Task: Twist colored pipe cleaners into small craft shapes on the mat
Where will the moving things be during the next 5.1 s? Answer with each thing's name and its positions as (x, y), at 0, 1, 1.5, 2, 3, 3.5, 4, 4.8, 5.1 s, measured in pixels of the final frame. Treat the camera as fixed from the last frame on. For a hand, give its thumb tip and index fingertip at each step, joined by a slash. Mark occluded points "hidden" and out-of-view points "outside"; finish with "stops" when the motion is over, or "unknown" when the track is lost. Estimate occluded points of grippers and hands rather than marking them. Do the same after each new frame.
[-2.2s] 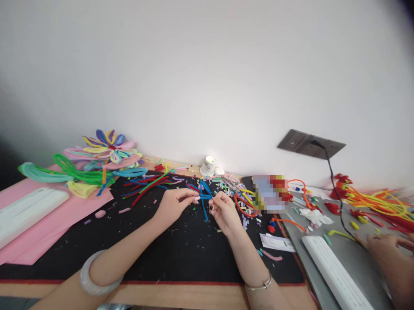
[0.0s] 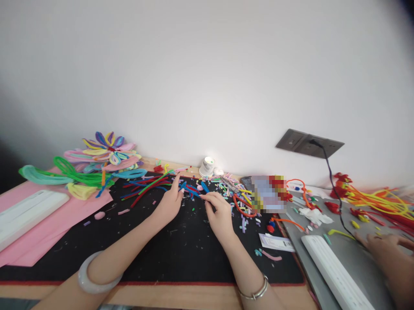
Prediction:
blue pipe cleaner: (192, 191) (201, 197) (206, 205) (203, 204) (202, 202) (202, 203) (202, 206) (205, 199) (205, 200)
left hand: (183, 189)/(181, 174) (196, 195)/(201, 195) (203, 214)/(199, 219) (201, 208)/(207, 200) (199, 207)/(194, 218) (199, 209)/(193, 220) (200, 213)/(193, 225) (197, 204)/(198, 199) (198, 207)/(195, 207)
right hand: (209, 200)/(199, 197) (210, 196)/(211, 196) (209, 198)/(211, 202) (211, 197)/(215, 197) (208, 198)/(206, 194) (209, 198)/(209, 193) (209, 198)/(207, 197) (216, 192)/(217, 197) (216, 193)/(217, 197)

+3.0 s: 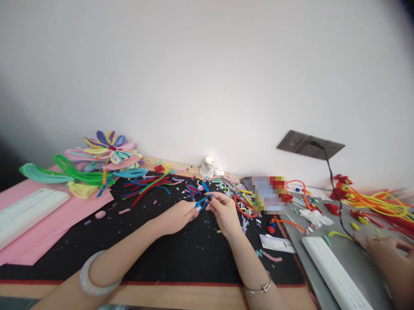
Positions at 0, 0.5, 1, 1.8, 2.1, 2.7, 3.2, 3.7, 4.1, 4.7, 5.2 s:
left hand: (200, 207)/(195, 218) (200, 209)/(194, 220) (201, 213)/(194, 225) (198, 204)/(199, 199) (199, 207)/(196, 207) (200, 209)/(197, 210) (200, 208)/(194, 210) (200, 206)/(195, 211) (199, 206)/(196, 212) (199, 204)/(194, 217) (200, 205)/(194, 218)
right hand: (210, 198)/(208, 194) (211, 198)/(210, 194) (210, 199)/(208, 197) (217, 193)/(218, 197) (217, 193)/(218, 197) (215, 195)/(216, 198) (216, 194)/(216, 197) (218, 192)/(218, 197) (209, 198)/(209, 204) (209, 200)/(211, 202) (208, 200)/(210, 199)

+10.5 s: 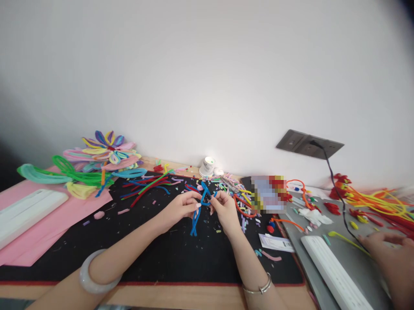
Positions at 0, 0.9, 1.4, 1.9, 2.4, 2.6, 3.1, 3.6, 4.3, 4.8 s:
blue pipe cleaner: (199, 210) (198, 209) (198, 207) (203, 211) (202, 203) (202, 203) (203, 206) (205, 212) (206, 215) (203, 209)
left hand: (202, 206)/(203, 202) (202, 202)/(201, 201) (199, 197)/(199, 200) (202, 208)/(201, 209) (198, 202)/(198, 200) (198, 202)/(197, 201) (200, 207)/(199, 204) (203, 214)/(199, 212) (202, 210)/(201, 214) (200, 207)/(199, 207)
right hand: (210, 197)/(215, 204) (201, 214)/(204, 207) (205, 205)/(204, 206) (209, 198)/(208, 201) (210, 197)/(213, 198) (211, 197)/(211, 195) (210, 199)/(204, 207) (205, 206)/(205, 204) (206, 202)/(205, 204) (204, 206)/(203, 210)

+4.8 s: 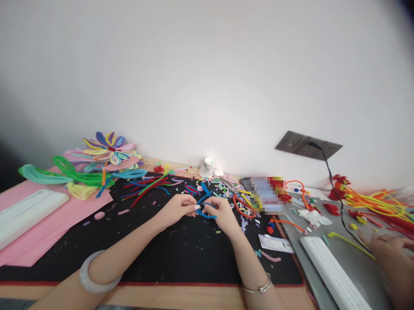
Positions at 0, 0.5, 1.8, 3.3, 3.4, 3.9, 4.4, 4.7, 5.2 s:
blue pipe cleaner: (203, 209) (203, 209) (191, 200) (204, 214) (203, 213) (204, 211) (204, 212) (201, 204) (201, 201)
left hand: (200, 207)/(198, 208) (200, 211)/(200, 210) (199, 199)/(197, 201) (202, 212)/(196, 218) (203, 211)/(197, 217) (202, 208)/(196, 215) (203, 208)/(195, 215) (200, 203)/(193, 211) (200, 201)/(193, 209)
right hand: (204, 206)/(203, 210) (205, 205)/(203, 208) (202, 206)/(201, 210) (202, 207)/(203, 206) (203, 205)/(204, 205) (201, 206)/(203, 204) (208, 201)/(209, 202) (227, 191)/(229, 195) (204, 207)/(202, 203)

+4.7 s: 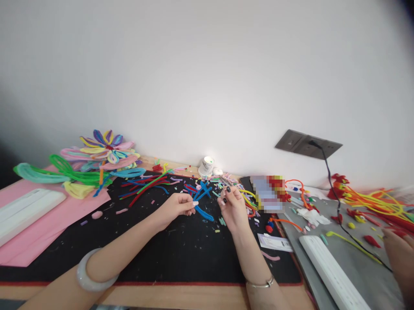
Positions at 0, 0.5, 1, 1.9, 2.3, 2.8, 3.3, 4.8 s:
left hand: (199, 202)/(192, 210) (199, 200)/(192, 208) (200, 203)/(194, 211) (199, 202)/(190, 208) (198, 201)/(189, 208) (198, 199)/(190, 206) (201, 203)/(197, 211) (201, 211)/(199, 214)
right hand: (226, 190)/(228, 194) (203, 206)/(201, 202) (205, 208)/(202, 202) (224, 191)/(225, 194) (214, 195)/(214, 194) (217, 192)/(216, 194) (206, 200)/(202, 200) (203, 205)/(203, 204)

